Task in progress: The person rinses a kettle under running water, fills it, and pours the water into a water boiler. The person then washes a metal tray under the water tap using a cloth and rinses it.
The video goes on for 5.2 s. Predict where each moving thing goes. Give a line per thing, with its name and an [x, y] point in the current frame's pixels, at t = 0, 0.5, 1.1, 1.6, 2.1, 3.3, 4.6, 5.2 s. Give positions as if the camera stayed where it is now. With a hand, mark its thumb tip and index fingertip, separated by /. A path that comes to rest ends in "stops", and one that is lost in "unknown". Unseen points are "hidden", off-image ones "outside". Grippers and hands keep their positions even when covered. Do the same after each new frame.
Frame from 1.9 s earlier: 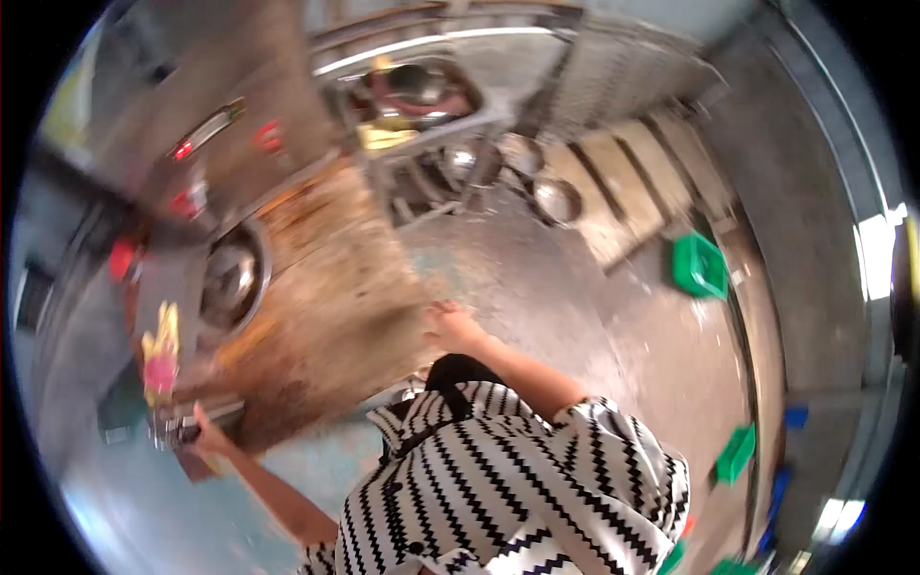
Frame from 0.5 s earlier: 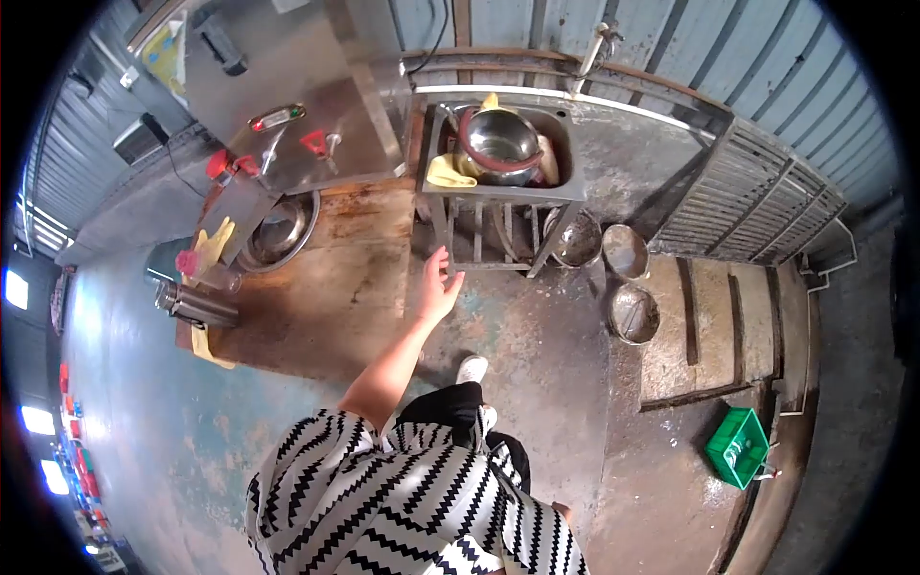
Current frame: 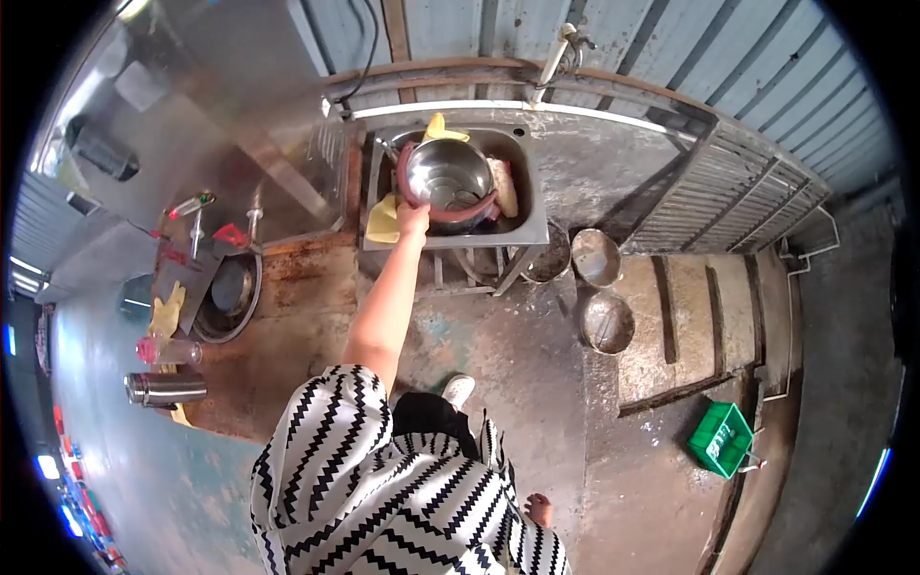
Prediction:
steel kettle with dark red handle: [448, 181] [451, 182] [607, 244] [734, 476] [736, 535] [738, 482] [722, 482] [735, 485]
green plastic tub: [722, 438] [722, 438] [722, 438] [722, 438] [722, 438] [722, 438] [713, 499] [702, 540]
left hand: [426, 206]/[420, 205] [441, 168]/[438, 171] [603, 318]/[601, 310] [739, 503]/[741, 497] [758, 541]/[758, 539] [753, 482]/[752, 481] [738, 484]/[737, 485] [750, 483]/[748, 480]
right hand: [528, 497]/[531, 493] [531, 488]/[534, 485] [529, 541]/[530, 538] outside outside [748, 516]/[747, 515] [721, 528]/[725, 523] [710, 565]/[712, 566]

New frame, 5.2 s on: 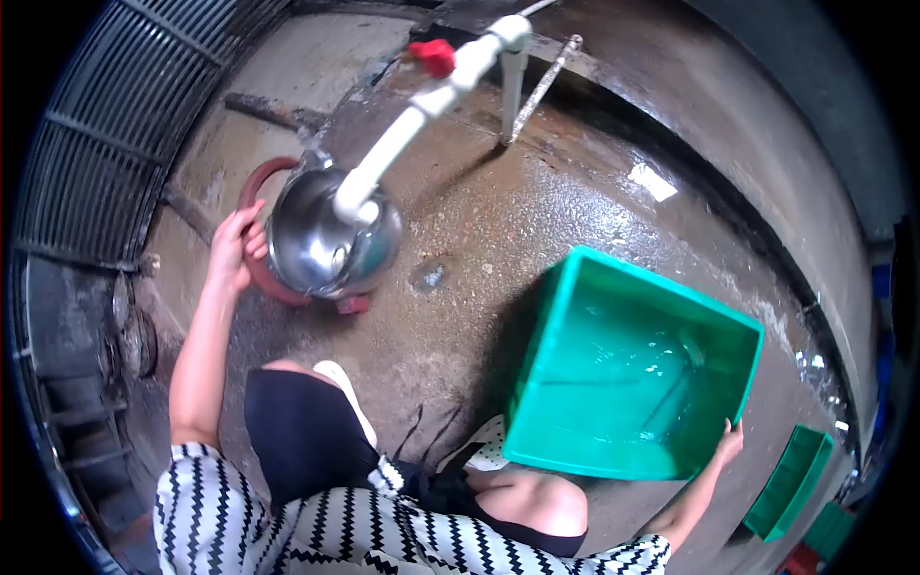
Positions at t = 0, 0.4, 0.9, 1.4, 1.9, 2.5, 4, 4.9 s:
steel kettle with dark red handle: [328, 234] [383, 242] [417, 258] [414, 258] [421, 255] stops
green plastic tub: [632, 371] [662, 381] stops
red tap valve handle: [433, 57] [433, 57] [453, 55] [477, 54] hidden hidden [416, 52] [416, 52]
left hand: [253, 208]/[263, 204] [332, 201]/[334, 200] [360, 260]/[356, 259] [353, 263]/[345, 229] [373, 219]/[403, 226] [385, 211]/[411, 222] [402, 210]/[424, 194] [366, 244]/[361, 212]
right hand: [726, 421]/[737, 415] [767, 392]/[781, 394] [392, 66]/[418, 45] [411, 65]/[438, 59] [420, 69]/[437, 67] [396, 42]/[435, 50] [416, 199]/[419, 196] [392, 274]/[395, 236]

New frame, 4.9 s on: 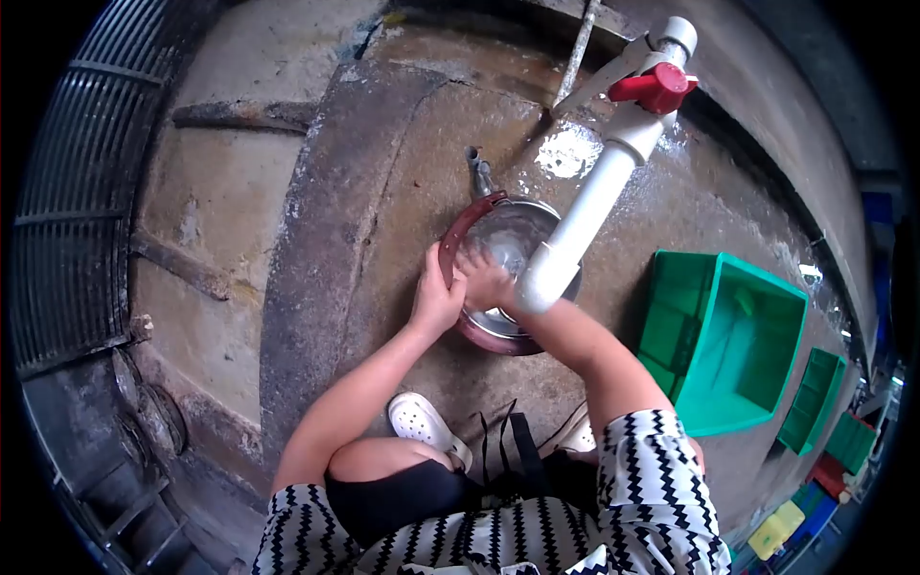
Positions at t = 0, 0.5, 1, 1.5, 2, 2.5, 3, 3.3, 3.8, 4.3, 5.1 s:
steel kettle with dark red handle: [506, 266] [514, 265] [515, 265] [512, 278] [518, 277] [527, 288] [494, 264] [499, 238] [502, 259] [479, 257] [496, 288]
left hand: [458, 280]/[439, 242] [462, 270]/[449, 238] [463, 267]/[451, 232] [463, 260]/[457, 223] [465, 249]/[457, 227] [541, 250]/[533, 224] [431, 277]/[416, 265] [454, 253]/[447, 234] [457, 278]/[443, 256] [438, 303]/[397, 251] [483, 260]/[480, 233]
right hand: [464, 292]/[457, 249] [501, 283]/[507, 278] [505, 283]/[505, 281] [504, 272]/[506, 272] [476, 232]/[470, 234] [532, 237]/[523, 224] [453, 335]/[451, 298] [483, 307]/[481, 297] [485, 330]/[483, 320] [465, 339]/[476, 319] [499, 248]/[500, 232]

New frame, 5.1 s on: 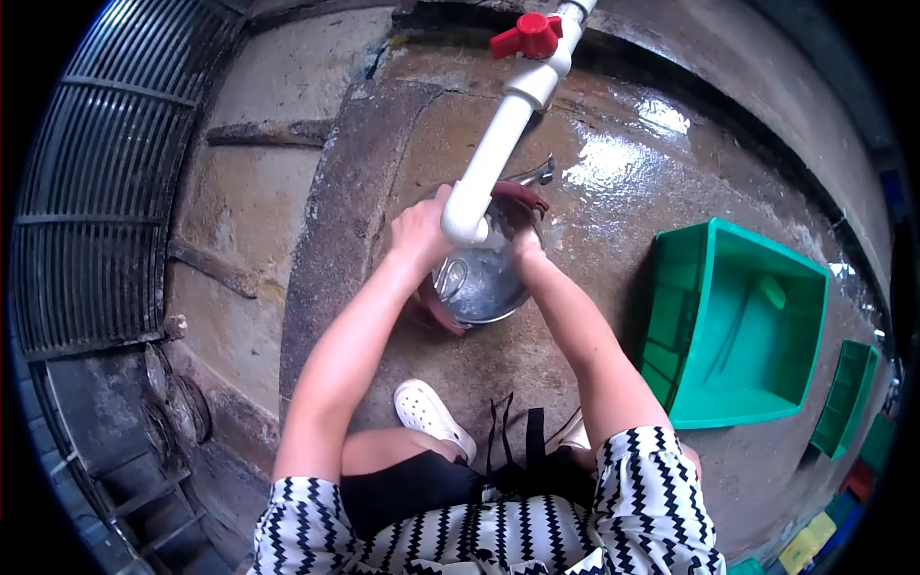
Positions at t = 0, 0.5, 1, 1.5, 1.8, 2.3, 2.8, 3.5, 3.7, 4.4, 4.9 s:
steel kettle with dark red handle: [477, 262] [488, 258] [499, 257] [496, 254] [497, 249] [499, 266] [403, 252] [285, 277] [309, 287] [496, 253] [533, 243]
left hand: [450, 226]/[446, 202] [463, 224]/[449, 201] [474, 224]/[462, 214] [473, 206]/[465, 201] [475, 205]/[463, 193] [463, 217]/[463, 219] [353, 194]/[356, 182] [316, 285]/[318, 269] [325, 276]/[328, 262] [451, 306]/[444, 275] [480, 292]/[484, 271]
right hand: [496, 238]/[498, 224] [437, 269]/[427, 272] [437, 237]/[426, 235] [495, 259]/[499, 242] [443, 295]/[441, 310] [463, 278]/[472, 248] [420, 239]/[432, 220] [342, 249]/[337, 255] [329, 277]/[332, 265] [493, 329]/[493, 319] [516, 323]/[522, 317]

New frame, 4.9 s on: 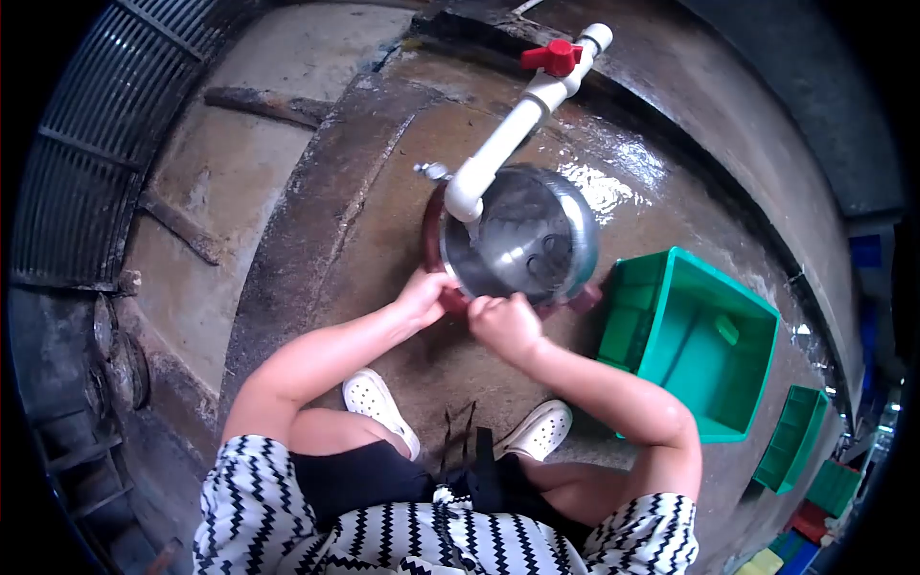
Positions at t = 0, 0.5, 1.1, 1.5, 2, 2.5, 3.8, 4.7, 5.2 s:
steel kettle with dark red handle: [512, 240] [503, 247] [453, 207] [408, 274] [299, 254] [245, 259] [469, 243] [444, 248] [446, 248]
left hand: [455, 278]/[461, 260] [454, 265]/[453, 251] [419, 218]/[416, 214] [386, 204]/[373, 216] [241, 292]/[245, 272] [208, 329]/[214, 310] [416, 234]/[424, 233] [424, 247]/[440, 197] [415, 260]/[442, 201]
right hand: [485, 311]/[492, 307] [483, 299]/[487, 298] [454, 262]/[453, 255] [421, 273]/[424, 260] [352, 232]/[351, 234] [321, 232]/[319, 234] [469, 271]/[471, 259] [499, 254]/[502, 231] [503, 258]/[504, 234]

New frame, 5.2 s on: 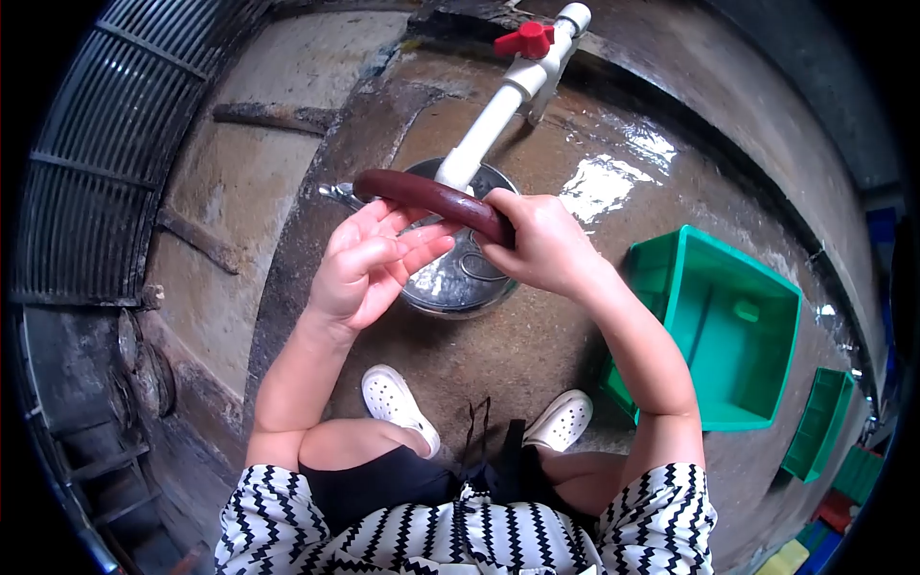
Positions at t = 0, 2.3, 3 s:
left hand: [400, 247]/[427, 191] outside outside
right hand: [494, 242]/[494, 219] [634, 398]/[651, 395] outside

